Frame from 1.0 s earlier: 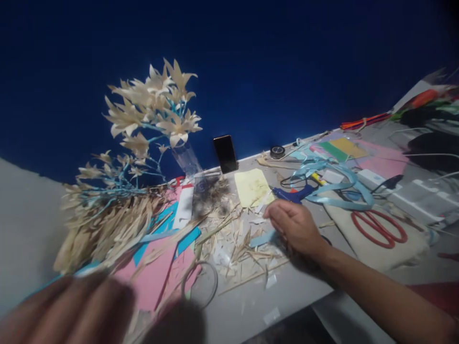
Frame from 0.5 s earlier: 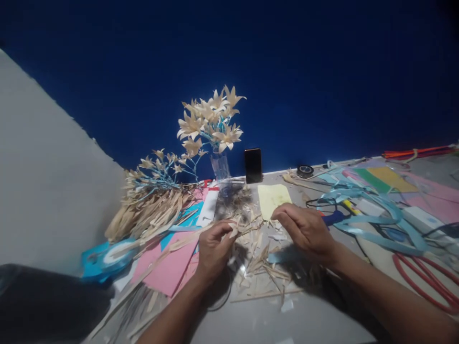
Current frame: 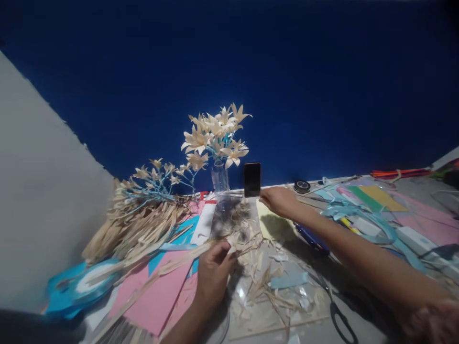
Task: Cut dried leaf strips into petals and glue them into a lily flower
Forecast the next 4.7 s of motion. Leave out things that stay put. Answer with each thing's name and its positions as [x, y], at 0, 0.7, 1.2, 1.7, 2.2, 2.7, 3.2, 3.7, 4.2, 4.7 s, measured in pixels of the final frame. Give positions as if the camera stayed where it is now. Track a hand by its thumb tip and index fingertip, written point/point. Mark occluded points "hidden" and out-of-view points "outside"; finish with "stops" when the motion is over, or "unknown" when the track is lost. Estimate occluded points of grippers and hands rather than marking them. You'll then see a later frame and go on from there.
small dried leaf flower: [231, 248] [226, 243] [231, 242] [243, 253] [243, 252] [249, 252] [246, 245] [252, 227] [258, 213] [272, 215]
blue hot glue gun: [312, 239] [312, 239] [312, 239] [312, 239] [312, 239] [312, 239] [312, 239] [311, 233] [324, 231] [324, 240]
left hand: [236, 252]/[234, 257] [232, 247]/[230, 252] [238, 243]/[238, 251] [250, 257]/[241, 259] [247, 258]/[238, 259] [251, 257]/[241, 260] [253, 252]/[243, 253] [264, 236]/[249, 237] [269, 218]/[258, 220] [283, 218]/[272, 219]
right hand: [261, 198]/[264, 203] [246, 206]/[247, 202] [258, 234]/[254, 234] [260, 256]/[252, 258] [258, 264]/[248, 258] [259, 257]/[255, 256] [252, 261]/[255, 262] [319, 237]/[310, 232] [334, 236]/[319, 224] [336, 248]/[315, 241]

